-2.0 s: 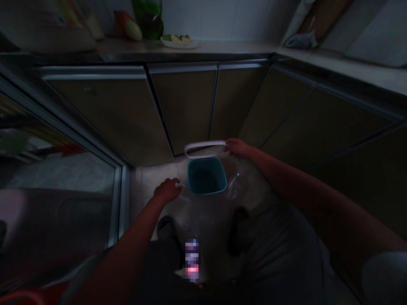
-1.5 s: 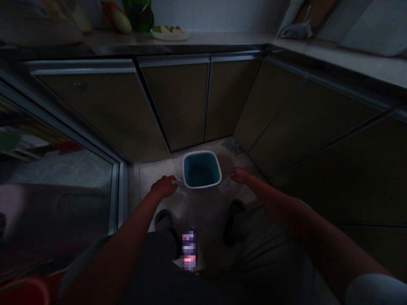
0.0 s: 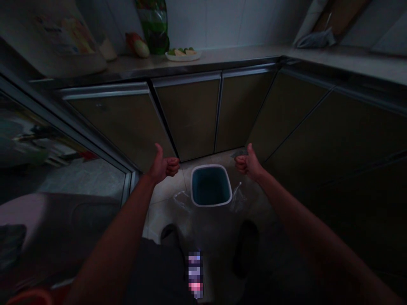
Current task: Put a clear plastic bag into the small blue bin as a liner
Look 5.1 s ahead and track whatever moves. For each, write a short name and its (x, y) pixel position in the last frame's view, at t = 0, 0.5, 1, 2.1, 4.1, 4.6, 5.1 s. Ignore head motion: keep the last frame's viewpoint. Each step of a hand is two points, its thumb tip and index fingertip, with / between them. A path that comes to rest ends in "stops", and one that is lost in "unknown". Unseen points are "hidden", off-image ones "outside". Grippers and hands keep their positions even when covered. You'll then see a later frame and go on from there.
clear plastic bag: (210, 215) (210, 215) (209, 218) (212, 219) (219, 231) (215, 239) (212, 248)
white hinged bin rim: (211, 186) (211, 186) (211, 186) (207, 151) stops
left hand: (155, 143)/(168, 164) (182, 179)/(178, 183) (185, 200)/(187, 197) (177, 206)/(181, 210) (172, 164)/(165, 167) unknown
right hand: (250, 142)/(244, 161) (223, 187)/(228, 192) (221, 213)/(220, 213) (225, 157)/(225, 144) (244, 165)/(245, 177) unknown

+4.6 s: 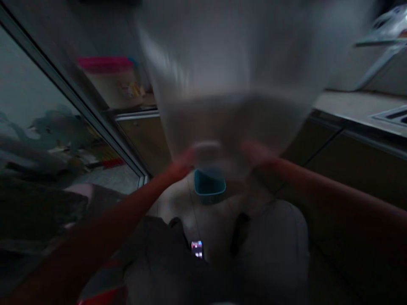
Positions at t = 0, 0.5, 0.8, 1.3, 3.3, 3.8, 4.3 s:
clear plastic bag: (210, 198) (208, 200) (211, 188) (209, 175) (207, 177) (208, 182) (210, 181)

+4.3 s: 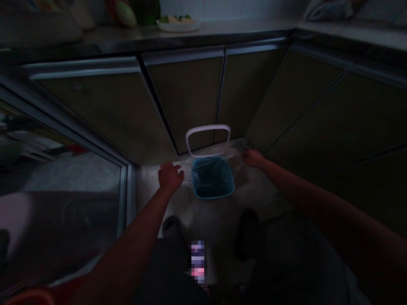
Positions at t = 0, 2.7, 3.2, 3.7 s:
left hand: (181, 170)/(180, 167) (187, 170)/(188, 162) (191, 169)/(194, 164) (184, 157)/(186, 156)
right hand: (242, 156)/(240, 160) (230, 162)/(228, 163) (228, 159)/(227, 159) (232, 154)/(230, 154)

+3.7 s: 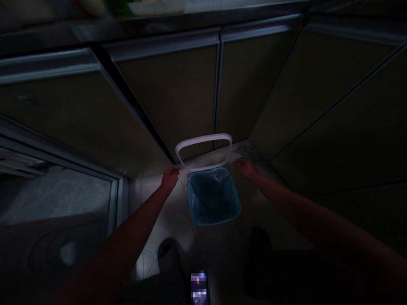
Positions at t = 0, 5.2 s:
left hand: (179, 171)/(181, 168) (196, 222)/(189, 190)

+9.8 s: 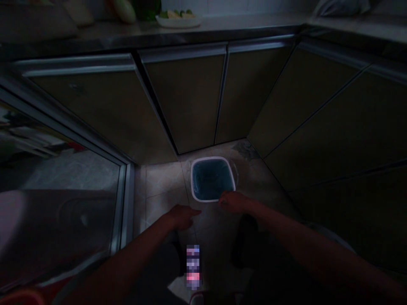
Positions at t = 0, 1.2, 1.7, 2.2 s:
left hand: (190, 222)/(201, 211) (188, 194)/(192, 188) (185, 192)/(186, 180) (178, 176)/(181, 171)

